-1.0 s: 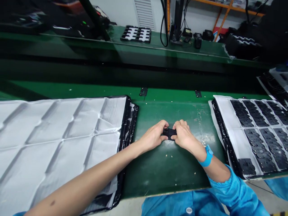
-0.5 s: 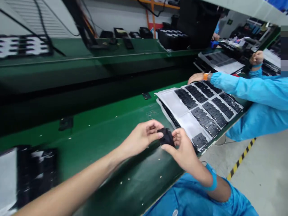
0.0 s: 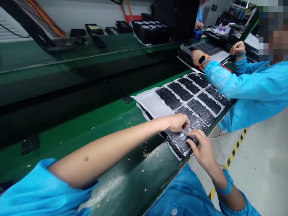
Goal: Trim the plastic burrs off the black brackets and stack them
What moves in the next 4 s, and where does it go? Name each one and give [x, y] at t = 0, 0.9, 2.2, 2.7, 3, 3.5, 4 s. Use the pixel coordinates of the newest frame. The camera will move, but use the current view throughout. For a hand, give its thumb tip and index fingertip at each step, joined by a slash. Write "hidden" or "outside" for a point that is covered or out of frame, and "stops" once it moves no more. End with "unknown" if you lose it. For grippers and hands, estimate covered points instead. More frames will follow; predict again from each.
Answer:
black plastic bracket: [184, 128] [183, 132] [184, 133] [181, 133] [180, 131] stops
left hand: [181, 132]/[186, 131] [181, 140]/[180, 130] [181, 141]/[180, 133] [179, 141]/[176, 133] [179, 139]/[177, 131] [178, 136]/[177, 128] [177, 137]/[177, 129]
right hand: [190, 139]/[187, 137] [192, 136]/[189, 138] [195, 136]/[189, 138] [194, 136]/[188, 138] [193, 135]/[188, 137] [186, 135]/[181, 136] [188, 137]/[180, 138]

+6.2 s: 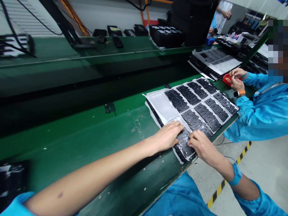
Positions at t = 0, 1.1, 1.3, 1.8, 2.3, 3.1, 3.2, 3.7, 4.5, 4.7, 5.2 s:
black plastic bracket: [110, 108] [110, 108] [110, 108] [110, 108] [123, 103] [89, 155] [61, 180] [133, 148] [47, 203] [61, 199] [64, 198]
left hand: [179, 143]/[183, 134] [182, 144]/[186, 134] [183, 144]/[186, 134] [164, 120]/[164, 113] [130, 106]/[125, 103] [109, 150]/[107, 154] [88, 170]/[88, 167] [146, 136]/[142, 128] [85, 182]/[84, 184] [92, 183]/[95, 182] [97, 182]/[100, 181]
right hand: [189, 142]/[188, 147] [194, 144]/[193, 146] [194, 145]/[193, 147] [201, 140]/[199, 141] [192, 138]/[188, 135] [160, 152]/[153, 149] [163, 156]/[156, 152] [168, 155]/[161, 145] [156, 164]/[132, 164] [164, 157]/[159, 144] [160, 149]/[161, 131]

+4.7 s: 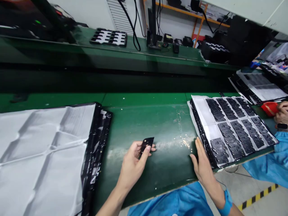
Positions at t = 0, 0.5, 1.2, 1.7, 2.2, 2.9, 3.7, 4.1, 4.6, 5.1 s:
black plastic bracket: [147, 145] [146, 145] [163, 144] [170, 139] [181, 140] stops
left hand: [151, 146]/[149, 146] [152, 146]/[150, 147] [166, 150]/[165, 157] [171, 143]/[171, 151] [178, 147]/[175, 155] [177, 149]/[175, 156] [178, 145]/[177, 152] [174, 140]/[174, 152] [172, 141]/[172, 151] [174, 144]/[173, 150]
right hand: [192, 153]/[194, 140] [195, 144]/[200, 130] [174, 144]/[170, 140] [185, 142]/[184, 139] [187, 140]/[180, 141] [184, 141]/[179, 145] [186, 141]/[181, 143] [185, 143]/[180, 147] [184, 144]/[178, 150] [185, 142]/[181, 148]

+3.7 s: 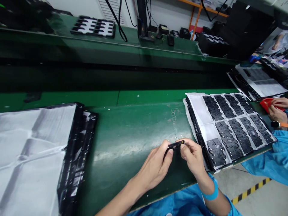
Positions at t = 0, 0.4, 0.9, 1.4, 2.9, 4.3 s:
black plastic bracket: [175, 146] [174, 148] [173, 149] [174, 146] [171, 149] [167, 158]
left hand: [172, 150]/[170, 157] [167, 144]/[167, 157] [165, 144]/[165, 155] [167, 148]/[167, 155] [168, 149]/[171, 158] [163, 156]/[166, 170]
right hand: [181, 145]/[175, 146] [179, 147]/[174, 151] [178, 148]/[172, 154] [180, 145]/[175, 151] [179, 146]/[175, 144] [175, 150]/[171, 153]

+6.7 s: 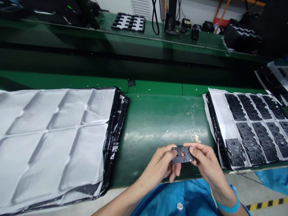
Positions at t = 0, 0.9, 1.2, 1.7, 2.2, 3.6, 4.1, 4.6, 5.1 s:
black plastic bracket: [183, 154] [196, 142] [204, 143] [235, 128] [233, 139] [231, 140] stops
black plastic bracket: [131, 82] [131, 82] [131, 82] [131, 82] [131, 82] [141, 77] [159, 88] [169, 139] [177, 146]
left hand: [180, 151]/[179, 162] [193, 141]/[187, 154] [206, 138]/[195, 150] [232, 126]/[228, 129] [231, 142]/[234, 137] [174, 82]/[160, 83] [179, 91]/[171, 92] [192, 148]/[187, 156] [182, 148]/[183, 156]
right hand: [189, 146]/[182, 147] [195, 152]/[190, 155] [204, 148]/[200, 151] [195, 156]/[191, 153] [192, 160]/[187, 157] [209, 158]/[203, 153] [203, 152]/[199, 146] [200, 143]/[188, 144] [193, 144]/[184, 141]

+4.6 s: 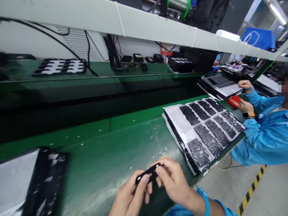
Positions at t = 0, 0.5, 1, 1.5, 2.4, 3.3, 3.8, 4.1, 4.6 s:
black plastic bracket: [149, 173] [154, 176] [156, 175] [160, 169] [163, 166] [170, 162] [167, 165] [168, 166] [165, 169]
left hand: [151, 174]/[153, 186] [142, 180]/[146, 189] [145, 181]/[149, 187] [152, 171]/[153, 181] [150, 163]/[151, 175] [162, 162]/[166, 172] [154, 165]/[160, 179] [153, 168]/[157, 181] [147, 169]/[155, 176]
right hand: [157, 165]/[151, 171] [151, 170]/[144, 171] [154, 166]/[147, 175] [164, 166]/[155, 169] [164, 163]/[159, 170] [173, 156]/[168, 155] [167, 160]/[163, 164] [166, 159]/[165, 166] [162, 163]/[160, 168]

